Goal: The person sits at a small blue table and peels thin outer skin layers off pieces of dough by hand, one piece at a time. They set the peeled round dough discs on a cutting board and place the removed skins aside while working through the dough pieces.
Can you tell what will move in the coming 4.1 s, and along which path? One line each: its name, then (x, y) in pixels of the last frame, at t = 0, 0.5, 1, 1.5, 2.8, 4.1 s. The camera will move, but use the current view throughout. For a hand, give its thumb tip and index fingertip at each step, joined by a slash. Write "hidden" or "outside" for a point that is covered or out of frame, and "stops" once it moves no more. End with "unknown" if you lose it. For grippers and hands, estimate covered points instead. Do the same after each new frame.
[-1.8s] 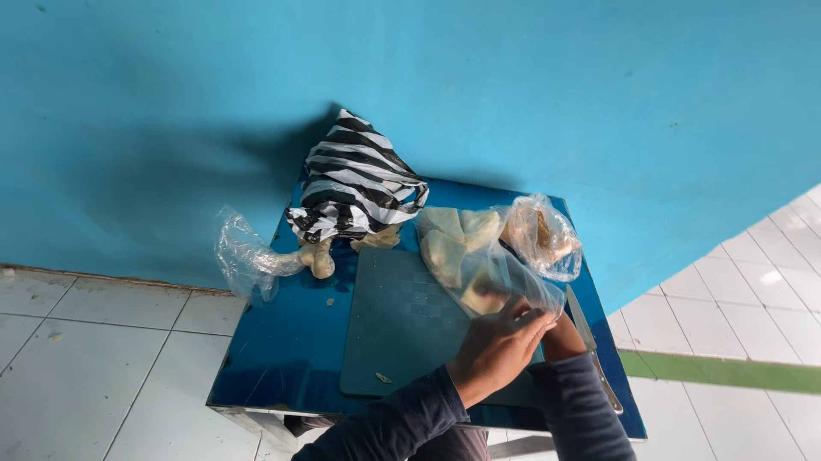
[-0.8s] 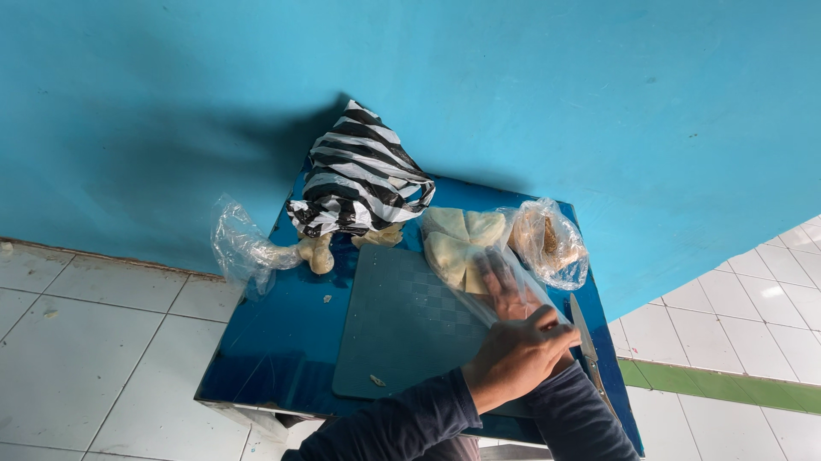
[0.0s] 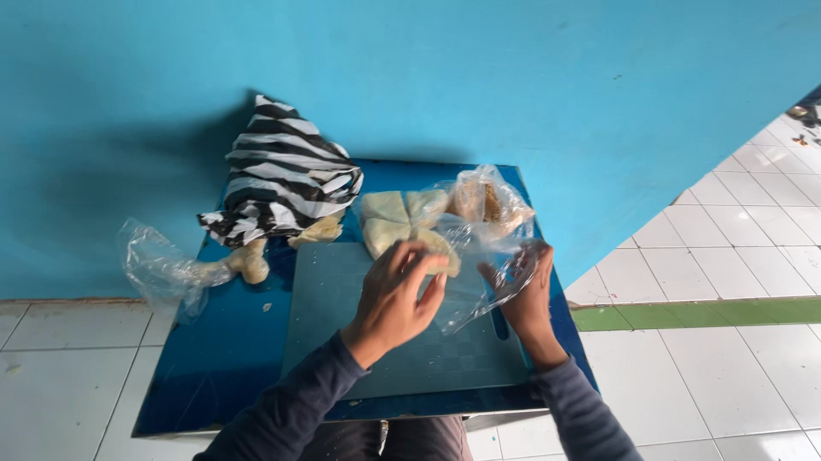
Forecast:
clear plastic bag of dough wedges: (430, 243) (435, 241) (440, 243) (437, 250) (415, 229) (403, 203)
wedge of cut dough sheets: (436, 252) (428, 251) (427, 253) (435, 266) (431, 232) (415, 213)
left hand: (445, 283)/(447, 269) (454, 299)/(465, 268) (445, 273)/(463, 240) (436, 269)/(474, 253) (430, 267)/(451, 228) (381, 217)/(390, 221)
right hand: (481, 267)/(522, 247) (520, 265)/(524, 263) (519, 278)/(520, 274) (511, 293)/(511, 290) (490, 301)/(490, 301) (436, 223)/(429, 220)

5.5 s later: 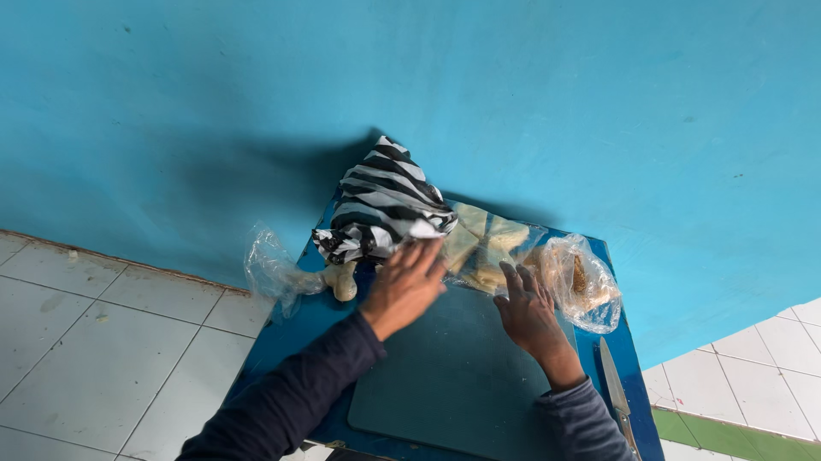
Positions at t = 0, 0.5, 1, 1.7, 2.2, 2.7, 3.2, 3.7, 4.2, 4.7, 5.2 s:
black-and-white striped plastic bag: (387, 202) (377, 206) (380, 220) (381, 221) (375, 217) (368, 228) (381, 223) (401, 250) (406, 234) (381, 221) (383, 221)
stack of round dough sheets: hidden hidden (344, 197) (344, 197) (344, 197) (361, 197) (431, 281) (488, 388) stops
left hand: (447, 282)/(446, 247) (325, 211)/(331, 206) (278, 206)/(307, 219) (287, 207)/(312, 225) (289, 205)/(315, 209) (293, 208)/(317, 213) (345, 244)/(354, 220) (391, 348)/(396, 287) (379, 256)/(382, 242) (368, 232)/(365, 232) (357, 233)/(352, 204)
right hand: (496, 297)/(505, 262) (364, 237)/(373, 190) (469, 229)/(466, 229) (383, 200)/(385, 198) (386, 175)/(394, 182) (392, 177)/(400, 185) (483, 273)/(462, 270) (540, 369)/(522, 363) (460, 301)/(478, 225) (375, 284)/(363, 253) (388, 269)/(384, 258)

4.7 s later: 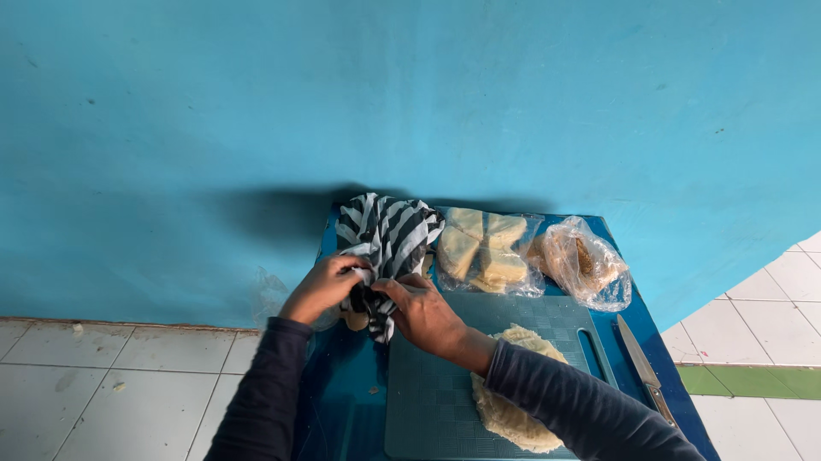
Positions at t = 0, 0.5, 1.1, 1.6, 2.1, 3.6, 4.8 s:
black-and-white striped plastic bag: (385, 243) (386, 242) (384, 234) (390, 219) (391, 222) (382, 233) (382, 233)
stack of round dough sheets: (520, 389) (520, 389) (520, 389) (520, 389) (520, 389) (541, 393) (422, 397)
left hand: (375, 259)/(372, 259) (365, 261)/(354, 233) (375, 255)/(386, 250) (367, 208)/(393, 230) (405, 232)/(399, 200) (528, 401)/(510, 359) (411, 406)/(390, 378)
right hand: (393, 310)/(376, 282) (401, 291)/(396, 280) (358, 243)/(368, 224) (385, 245)/(377, 219) (410, 266)/(391, 244) (564, 408)/(574, 373) (478, 376)/(474, 373)

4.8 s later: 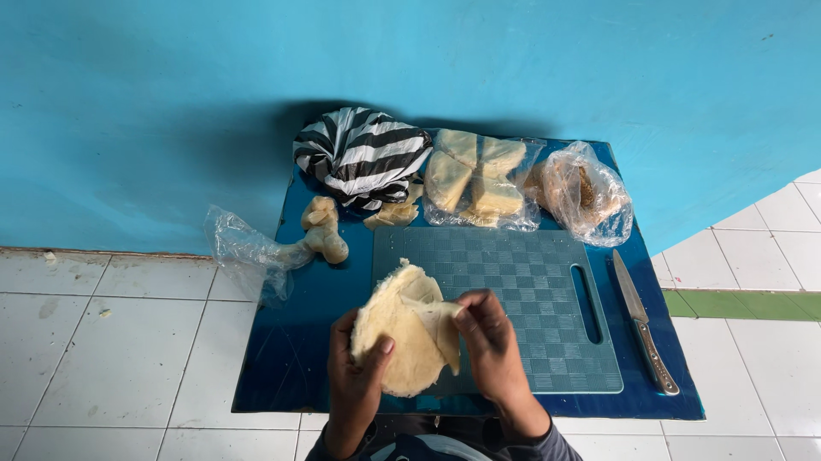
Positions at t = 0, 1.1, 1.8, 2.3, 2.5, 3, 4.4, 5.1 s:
stack of round dough sheets: (400, 330) (371, 354) (365, 352) stops
single thin round dough sheet: (439, 327) (520, 270) (495, 335) (496, 343) (504, 356) (501, 389) (551, 389) (527, 398)
left hand: (387, 341)/(367, 312) (349, 327)/(329, 302) (464, 350)/(456, 314) (470, 360)/(462, 328) (487, 389)/(464, 329) (507, 396)/(507, 375) (528, 455)/(532, 391) (500, 368)/(494, 355)
right hand: (457, 312)/(454, 309) (544, 269)/(548, 258) (499, 306)/(509, 289) (499, 310)/(507, 301) (509, 338)/(509, 327) (526, 399)/(515, 371) (594, 368)/(585, 369) (575, 396)/(553, 378)

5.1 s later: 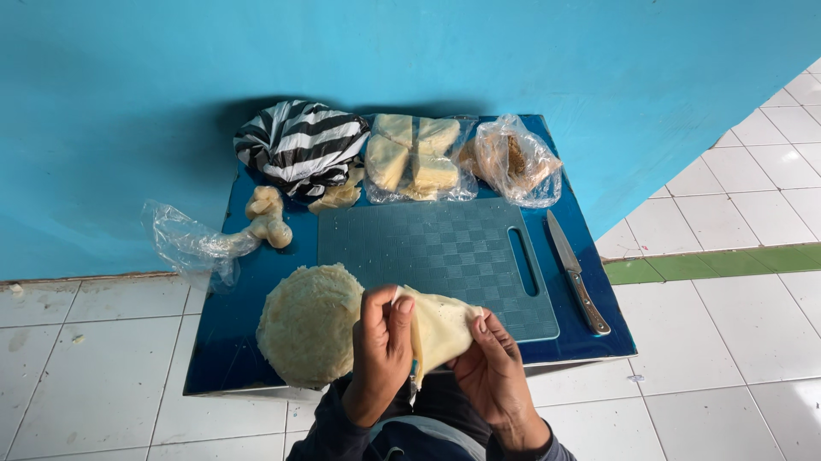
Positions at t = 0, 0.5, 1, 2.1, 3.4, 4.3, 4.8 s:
single thin round dough sheet: (436, 330) (441, 345) (430, 351) (426, 347) (419, 370) (435, 358) (449, 376)
left hand: (408, 305)/(404, 296) (414, 312)/(411, 306) (411, 314)/(405, 308) (395, 321)/(390, 310) (418, 334)/(417, 332) (420, 339)/(409, 336) (490, 372)/(487, 352)
right hand: (479, 323)/(463, 312) (457, 362)/(450, 329) (456, 368)/(441, 335) (482, 355)/(479, 345) (469, 410)/(440, 379) (494, 355)/(487, 349) (486, 374)/(458, 331)

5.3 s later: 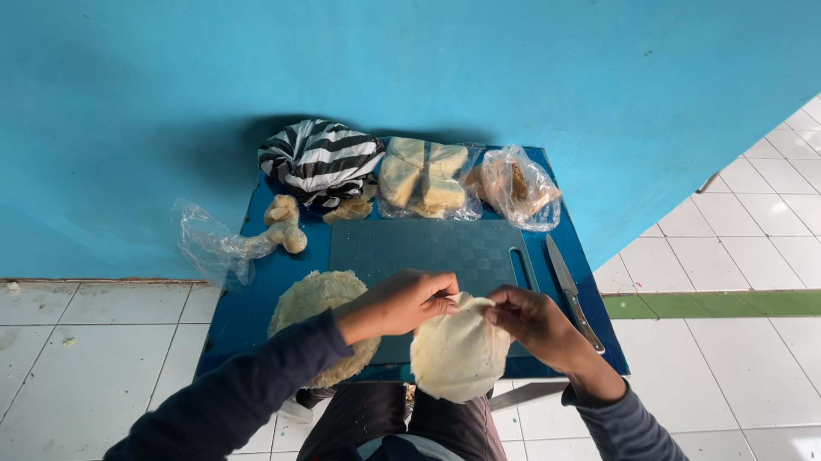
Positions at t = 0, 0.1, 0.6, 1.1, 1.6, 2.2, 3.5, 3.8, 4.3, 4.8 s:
stack of round dough sheets: (325, 328) (325, 328) (325, 328) (325, 328) (331, 314) (343, 312) (362, 285) (368, 289) stops
single thin round dough sheet: (459, 348) (460, 320) (457, 265) stops
left hand: (462, 307)/(453, 297) (463, 283)/(452, 275) (460, 220)/(453, 205) (267, 286)/(254, 278) (275, 329)/(276, 317) (277, 313)/(287, 299) (365, 326)/(351, 298) (372, 331)/(359, 301) (381, 337)/(355, 298) (377, 336)/(358, 300)
right hand: (488, 318)/(482, 315) (477, 288)/(476, 289) (472, 232)/(477, 228) (409, 333)/(398, 310) (313, 373)/(312, 334) (346, 356)/(350, 320) (372, 333)/(378, 314) (381, 334)/(384, 324) (392, 326)/(393, 321) (386, 321)/(397, 312)

